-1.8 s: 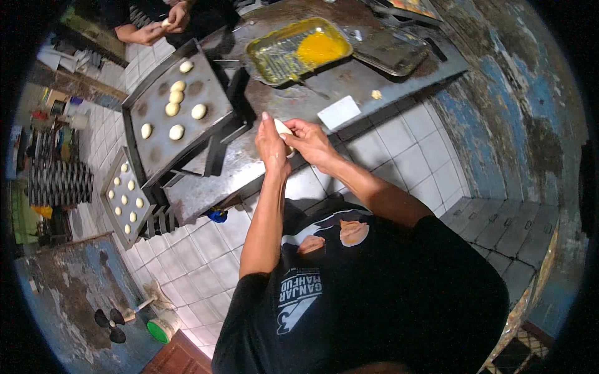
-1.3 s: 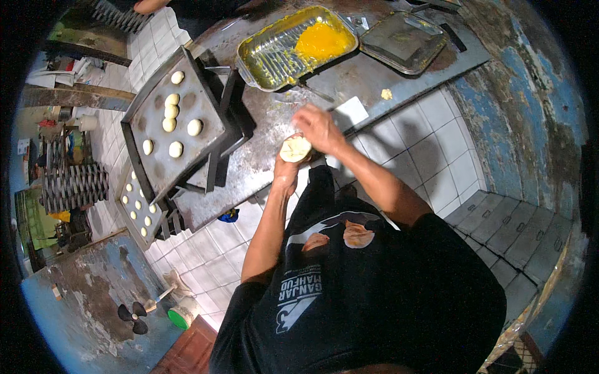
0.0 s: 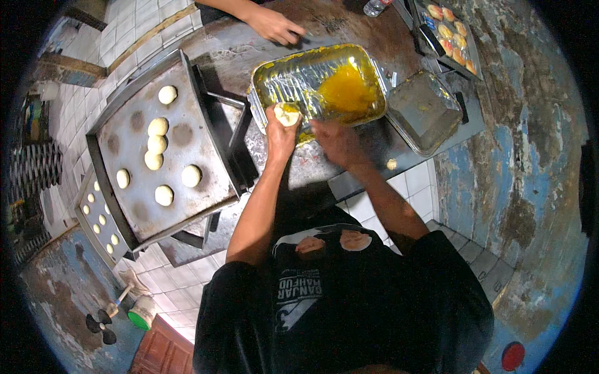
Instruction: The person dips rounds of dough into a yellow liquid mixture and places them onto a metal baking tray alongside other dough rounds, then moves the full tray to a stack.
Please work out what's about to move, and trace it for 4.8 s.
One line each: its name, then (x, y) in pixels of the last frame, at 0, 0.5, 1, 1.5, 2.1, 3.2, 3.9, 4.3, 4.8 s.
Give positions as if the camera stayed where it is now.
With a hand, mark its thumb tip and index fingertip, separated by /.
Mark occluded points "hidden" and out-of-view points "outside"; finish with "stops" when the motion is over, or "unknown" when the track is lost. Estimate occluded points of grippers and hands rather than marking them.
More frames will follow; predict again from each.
pale dough round: (287, 113) (300, 150) (338, 181) (346, 209) (278, 240) hidden (139, 212) stops
pale dough round: (158, 127) (158, 127) (158, 127) (158, 127) (158, 127) (158, 127) (175, 126) (283, 222) (329, 228)
metal spoon: (307, 133) (324, 167) stops
left hand: (299, 116)/(281, 104) (321, 171)/(308, 144) (369, 204)/(360, 187) (380, 238)/(376, 215) (293, 271)/(291, 243) (149, 269)/(143, 261) (179, 153)/(171, 137) (268, 200)/(281, 202) (311, 216)/(311, 207)
right hand: (315, 131)/(314, 125) (325, 154)/(330, 134) (368, 208)/(378, 183) (372, 231)/(377, 201) (301, 273)/(293, 260) (143, 211)/(134, 196) (186, 113)/(190, 104) (282, 215)/(283, 200) (326, 228)/(324, 217)

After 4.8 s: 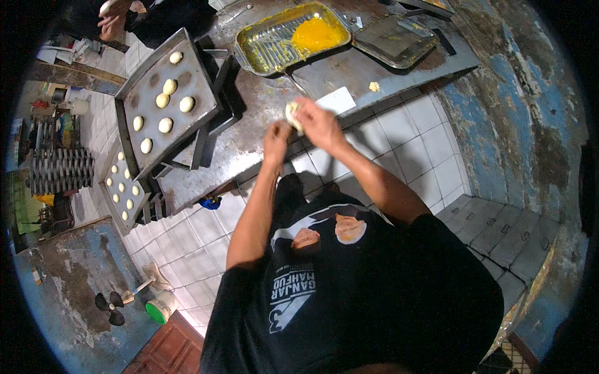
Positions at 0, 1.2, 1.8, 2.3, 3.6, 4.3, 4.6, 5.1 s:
pale dough round: (294, 115) (262, 58) (269, 63) (291, 83) (268, 134) (170, 123) (158, 106) (158, 104)
metal spoon: (296, 83) (307, 55) (284, 67) (295, 77) stops
left hand: (286, 122)/(290, 120) (272, 64)/(264, 53) (273, 68)/(265, 58) (309, 90)/(293, 75) (284, 124)/(280, 113) (157, 114)/(169, 104) (145, 124)/(145, 118) (140, 151)/(135, 147)
right hand: (294, 118)/(293, 112) (309, 58)/(311, 58) (300, 76)/(294, 67) (301, 82)/(293, 66) (276, 123)/(260, 99) (164, 107)/(163, 121) (150, 105)/(158, 101) (155, 105)/(158, 93)

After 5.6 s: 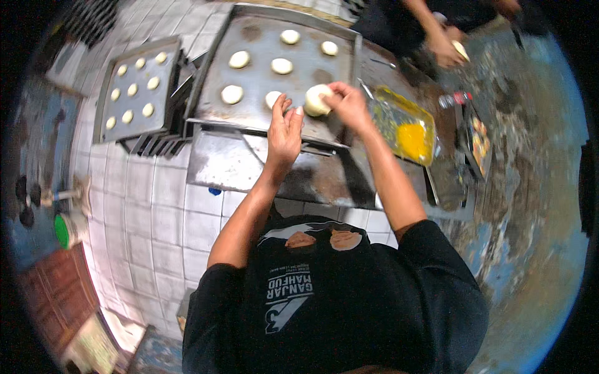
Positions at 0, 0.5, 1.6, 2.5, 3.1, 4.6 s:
pale dough round: (319, 97) (396, 213) (395, 134) (372, 129) (404, 184) (415, 211)
metal spoon: (390, 163) (390, 163) (416, 150) (403, 157) (400, 167) (400, 167)
left hand: (294, 109)/(296, 103) (400, 188)/(397, 189) (395, 148)/(392, 120) (370, 137)/(370, 123) (403, 194)/(403, 175) (422, 217)/(417, 201)
right hand: (320, 98)/(323, 92) (399, 208)/(398, 197) (408, 160)/(407, 160) (397, 170)/(398, 164) (413, 184)/(421, 172) (437, 217)/(446, 194)

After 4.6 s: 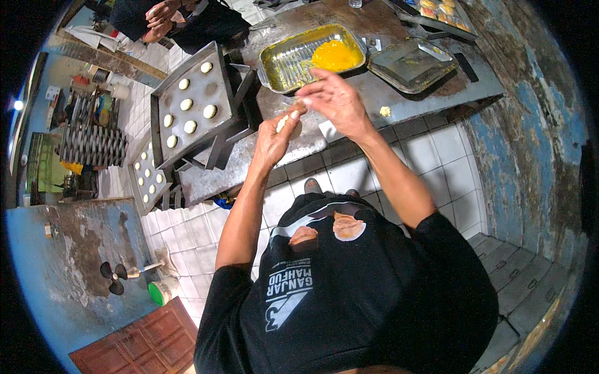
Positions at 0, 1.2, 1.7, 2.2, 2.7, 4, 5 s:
pale dough round: (285, 121) (291, 121) (235, 125) (197, 91) (205, 92) (207, 89) (198, 91)
square metal baking tray: (190, 105) (190, 105) (190, 105) (190, 105) (190, 105) (189, 106) (177, 114)
left hand: (301, 119)/(302, 109) (283, 114)/(302, 108) (217, 125)/(232, 115) (171, 136)/(170, 129) (165, 118)/(160, 109) (159, 197)/(155, 194) (172, 188)/(169, 184)
right hand: (305, 106)/(306, 76) (273, 126)/(279, 118) (238, 107)/(236, 113) (196, 91)/(204, 84) (201, 86)/(208, 75) (237, 116)/(245, 115) (221, 121)/(223, 120)

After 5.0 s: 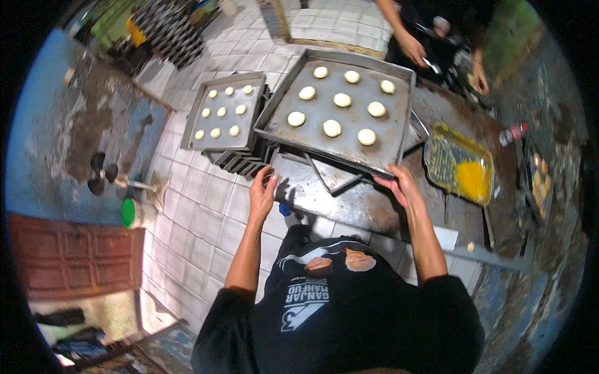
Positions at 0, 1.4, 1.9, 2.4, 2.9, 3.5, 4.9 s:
pale dough round: (296, 119) (207, 138) stops
pale dough round: (343, 100) (216, 108) stops
pale dough round: (376, 109) (233, 93) stops
pale dough round: hidden (315, 116) (342, 143) (396, 251) (414, 253) (447, 185) (448, 166)
square metal baking tray: (339, 108) (218, 110) stops
metal spoon: (446, 206) (446, 206) (446, 206) (446, 206) (446, 206) (463, 197) (456, 196)
left hand: (273, 178)/(269, 168) (231, 177)/(235, 178) (289, 155)/(294, 153) (401, 226)/(396, 239) (409, 251)/(413, 244) (437, 199)/(437, 182) (443, 178)/(444, 165)
right hand: (386, 167)/(381, 161) (254, 144)/(257, 150) (346, 150)/(350, 153) (390, 240)/(394, 233) (416, 241)/(417, 239) (460, 207)/(460, 207) (455, 210)/(459, 203)

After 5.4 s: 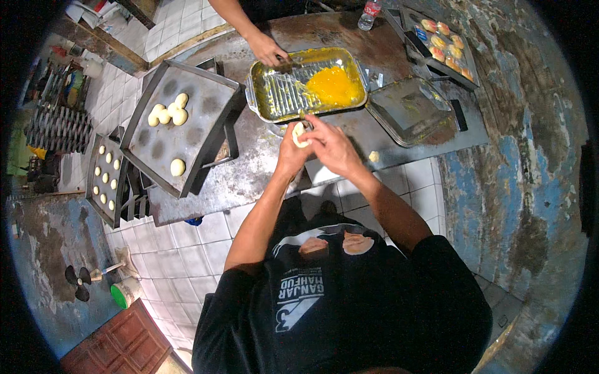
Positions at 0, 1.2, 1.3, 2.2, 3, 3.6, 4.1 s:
pale dough round: (300, 135) (296, 177) (296, 176) (261, 170) (245, 181) (220, 175) (158, 165)
left hand: (319, 140)/(306, 125) (317, 174)/(315, 169) (322, 180)/(318, 169) (273, 154)/(282, 143) (255, 168)/(233, 149) (204, 168)/(217, 154) (151, 181)/(146, 181)
right hand: (316, 137)/(311, 116) (307, 171)/(302, 145) (304, 166)/(299, 140) (289, 144)/(302, 116) (251, 168)/(236, 150) (217, 157)/(209, 168) (158, 157)/(158, 156)

